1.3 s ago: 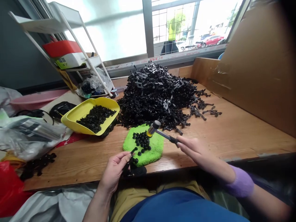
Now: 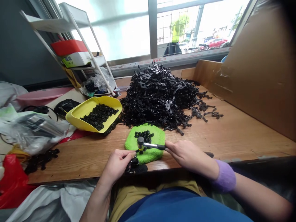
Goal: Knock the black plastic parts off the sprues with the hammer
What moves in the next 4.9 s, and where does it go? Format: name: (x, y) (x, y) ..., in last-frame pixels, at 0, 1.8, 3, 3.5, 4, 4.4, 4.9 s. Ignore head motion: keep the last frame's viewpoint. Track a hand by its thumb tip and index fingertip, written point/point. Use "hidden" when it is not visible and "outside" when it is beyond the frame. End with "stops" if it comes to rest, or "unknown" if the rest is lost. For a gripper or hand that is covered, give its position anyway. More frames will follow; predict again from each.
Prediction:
small hammer with yellow tip: (158, 147) (194, 140) (194, 135) (196, 135) (198, 134) (201, 137) (203, 140)
black plastic sprue: hidden hidden hidden (160, 53) (110, 112) (120, 148) (117, 150)
left hand: (136, 153)/(138, 158) (67, 189)/(63, 200) (159, 70)/(159, 66) (156, 58)/(156, 58) (119, 112)/(114, 110) (126, 153)/(121, 151) (118, 151)/(119, 150)
right hand: (167, 148)/(172, 153) (197, 146)/(201, 156) (203, 144)/(190, 148) unknown

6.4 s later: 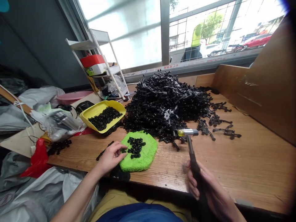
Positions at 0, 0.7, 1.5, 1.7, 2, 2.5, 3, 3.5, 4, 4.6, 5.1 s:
small hammer with yellow tip: (193, 160) (192, 160) (191, 157) (191, 157) (190, 157) (191, 157) (190, 157) (189, 157) (187, 159) (185, 158) (155, 151)
black plastic sprue: (104, 152) (104, 152) (104, 152) (104, 152) (104, 152) (104, 152) (104, 152) (104, 152) (105, 150) (110, 152) (113, 153)
left hand: (126, 153)/(128, 150) (128, 150)/(129, 149) (128, 138)/(131, 138) (130, 138)/(132, 137) (127, 139)/(129, 139) (127, 140)/(127, 140) (131, 144)/(131, 145) (106, 144)/(105, 144) (111, 152)/(110, 149) (118, 149)/(117, 149) (121, 149)/(121, 149)
right hand: (199, 168)/(189, 166) (198, 169)/(189, 166) (197, 167)/(187, 165) (197, 166)/(187, 165) (196, 166)/(187, 166) (197, 168)/(186, 166) (197, 166)/(187, 166) (188, 162)/(186, 167) (186, 165)/(184, 166) (184, 165)/(182, 164) (161, 162)/(158, 159)

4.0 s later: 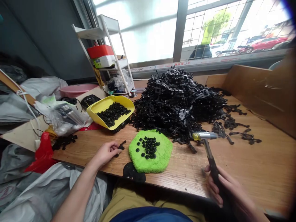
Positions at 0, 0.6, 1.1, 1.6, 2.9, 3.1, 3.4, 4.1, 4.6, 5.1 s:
small hammer with yellow tip: (212, 163) (208, 162) (177, 153) (157, 150) (155, 141) (153, 143) (159, 140) (172, 146) (165, 140) (163, 143)
black plastic sprue: (119, 148) (128, 152) (131, 153) (130, 153) (133, 153) (134, 153) (134, 153) (136, 138) stops
left hand: (123, 150)/(120, 147) (131, 148)/(130, 147) (135, 148)/(134, 148) stops
right hand: (213, 170)/(206, 170) (210, 170)/(203, 168) (187, 166)/(180, 162) (164, 156)/(169, 162) (163, 151)/(166, 156) (163, 152)/(166, 156) (167, 149)/(169, 154) (181, 153)/(172, 147) (173, 148)/(172, 152) (170, 148)/(173, 155)

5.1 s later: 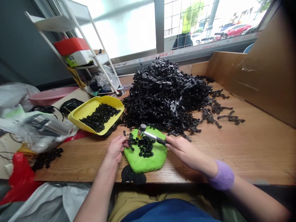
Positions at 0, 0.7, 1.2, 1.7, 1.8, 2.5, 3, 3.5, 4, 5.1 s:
small hammer with yellow tip: (158, 139) (154, 137) (151, 133) (152, 132) (149, 139) (159, 127) (166, 134) (158, 132) (151, 134) (160, 156)
black plastic sprue: (130, 141) (130, 141) (130, 141) (130, 141) (129, 140) (129, 143) (131, 145) (131, 146) (131, 145) (124, 147)
left hand: (130, 137)/(128, 137) (130, 137)/(128, 138) (130, 137)/(127, 139) (131, 137)/(127, 139) (131, 136)/(127, 138) (131, 139)/(129, 138) (133, 141)/(132, 142) (133, 142)/(133, 143) (134, 141)/(133, 143) (126, 148)/(123, 145)
right hand: (166, 144)/(169, 150) (163, 142)/(166, 147) (159, 141)/(163, 145) (160, 140)/(163, 143) (160, 141)/(163, 144) (167, 134)/(170, 141) (175, 138)/(178, 146) (167, 136)/(171, 143) (159, 136)/(163, 140) (175, 162)/(175, 166)

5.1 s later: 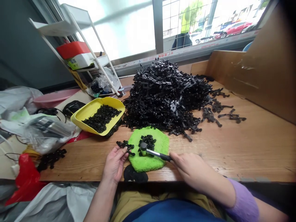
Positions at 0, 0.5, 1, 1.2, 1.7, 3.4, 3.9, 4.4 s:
small hammer with yellow tip: (161, 155) (163, 156) (164, 156) (159, 151) (154, 151) hidden (218, 146) (238, 147)
black plastic sprue: (125, 147) (128, 148) (127, 149) (126, 149) (125, 148) outside hidden hidden
left hand: (128, 148)/(125, 145) (128, 147)/(125, 146) (130, 147)/(125, 146) (130, 147)/(123, 147) (129, 148)/(122, 148) outside unknown
right hand: (176, 161)/(176, 165) (172, 160)/(175, 166) (174, 160)/(176, 167) (170, 159)/(174, 165) (166, 158)/(170, 163) unknown

